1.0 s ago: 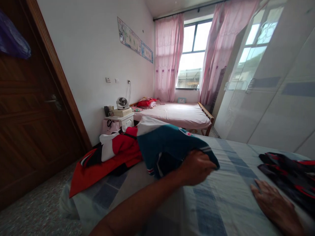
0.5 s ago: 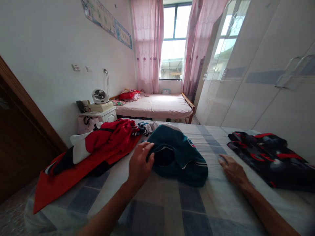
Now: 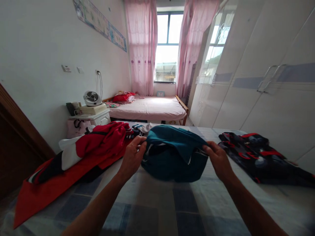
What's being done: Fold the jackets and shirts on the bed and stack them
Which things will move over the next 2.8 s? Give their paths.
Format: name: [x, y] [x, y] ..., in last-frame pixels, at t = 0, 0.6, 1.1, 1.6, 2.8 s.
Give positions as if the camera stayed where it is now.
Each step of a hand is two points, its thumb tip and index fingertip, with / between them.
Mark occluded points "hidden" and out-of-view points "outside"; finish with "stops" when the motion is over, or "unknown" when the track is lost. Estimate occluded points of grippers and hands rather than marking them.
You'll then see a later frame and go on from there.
teal varsity jacket with grey sleeves: [173, 152] [179, 179] [172, 164] [193, 154] [187, 157]
left hand: [147, 142]/[150, 143] [153, 189]/[153, 171] [118, 156]/[123, 151] [167, 105]/[163, 96] [149, 114]/[147, 111]
right hand: [202, 146]/[200, 147] [196, 163]/[191, 146] [236, 141]/[232, 137] [259, 111]/[252, 110] unknown

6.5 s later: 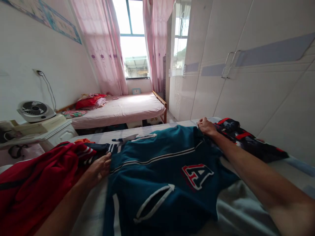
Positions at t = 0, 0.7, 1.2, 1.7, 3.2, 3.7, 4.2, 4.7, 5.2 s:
teal varsity jacket with grey sleeves: [170, 177] [170, 176] [167, 177] [177, 205] [165, 196] [158, 118] [162, 156] [163, 158] [163, 163]
left hand: [114, 156]/[116, 154] [120, 165]/[120, 165] [124, 174]/[124, 172] [84, 222]/[80, 214] [96, 184]/[99, 170] [109, 101]/[105, 93] unknown
right hand: [199, 122]/[199, 122] [207, 126]/[205, 125] [213, 157]/[215, 151] [242, 162]/[236, 158] [218, 139]/[212, 138] [206, 85]/[205, 85] [226, 158]/[223, 157] [232, 154]/[228, 153] [203, 168]/[199, 168]

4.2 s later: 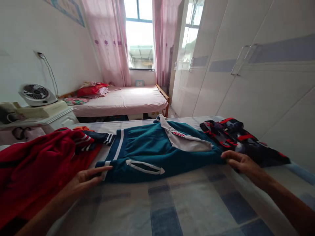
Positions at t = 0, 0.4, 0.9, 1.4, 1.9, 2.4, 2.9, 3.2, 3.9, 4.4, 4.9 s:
teal varsity jacket with grey sleeves: [160, 149] [161, 151] [160, 156] [164, 156] [163, 156] [162, 155] [159, 156] [164, 155] [166, 156] [163, 157] [162, 157]
right hand: [225, 157]/[222, 156] [232, 155]/[227, 153] [200, 165]/[196, 165] [192, 166]/[192, 167] [193, 166]/[192, 167] [192, 166]/[191, 167] [193, 166]/[192, 169] [193, 166]/[192, 169] [194, 166]/[192, 169] [195, 164]/[194, 161] [197, 158]/[194, 146]

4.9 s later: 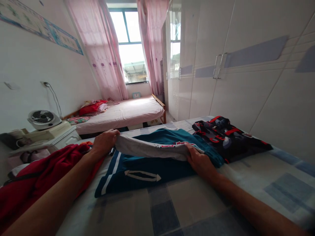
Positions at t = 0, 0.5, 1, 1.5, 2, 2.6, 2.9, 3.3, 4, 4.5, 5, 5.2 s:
left hand: [116, 135]/[120, 135] [119, 157]/[125, 154] [123, 160]/[122, 157] [118, 167]/[115, 164] [107, 170]/[107, 166] [129, 172]/[133, 164] [131, 165]/[134, 160] [147, 156]/[149, 150] [128, 142]/[127, 140] [119, 152]/[128, 149] [122, 152]/[127, 149] [140, 153]/[140, 146]
right hand: [188, 155]/[184, 145] [197, 154]/[193, 152] [207, 159]/[200, 152] [207, 158]/[204, 158] [206, 159]/[203, 159] [174, 160]/[168, 151] [174, 154]/[171, 146] [170, 139]/[168, 137] [174, 126]/[174, 126] [183, 137]/[182, 136] [183, 137]/[182, 140] [179, 132]/[176, 132]

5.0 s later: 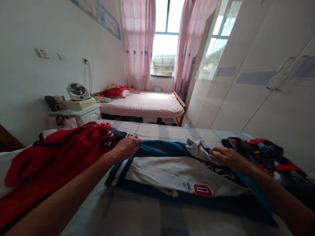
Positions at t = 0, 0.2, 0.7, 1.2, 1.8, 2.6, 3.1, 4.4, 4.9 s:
teal varsity jacket with grey sleeves: [175, 172] [174, 171] [175, 170] [175, 171] [178, 171] [176, 170] [178, 174] [176, 170] [182, 173]
left hand: [139, 147]/[144, 145] [157, 154]/[157, 145] [159, 158]/[157, 149] [158, 158]/[157, 149] [144, 154]/[143, 146] [150, 145]/[151, 141] [193, 135]/[188, 136] [205, 168]/[206, 167] [197, 194]/[198, 195]
right hand: [214, 153]/[209, 155] [206, 143]/[201, 142] [204, 136]/[199, 138] [218, 138]/[212, 129] [219, 154]/[211, 150] [218, 146]/[211, 144] [213, 153]/[209, 152] [208, 146]/[206, 147] [227, 186]/[212, 176]

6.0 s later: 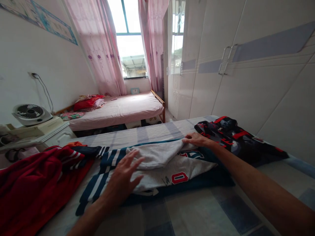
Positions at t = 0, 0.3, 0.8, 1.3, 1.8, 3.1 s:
left hand: [139, 173]/[143, 158] [151, 152]/[155, 151] [142, 145]/[143, 143] [161, 151]/[160, 150] [165, 144]/[164, 148] [170, 176]/[167, 172]
right hand: [182, 141]/[187, 143] [184, 134]/[184, 138] [185, 130]/[185, 137] [183, 135]/[183, 135] [187, 137]/[184, 134] [189, 139]/[186, 137]

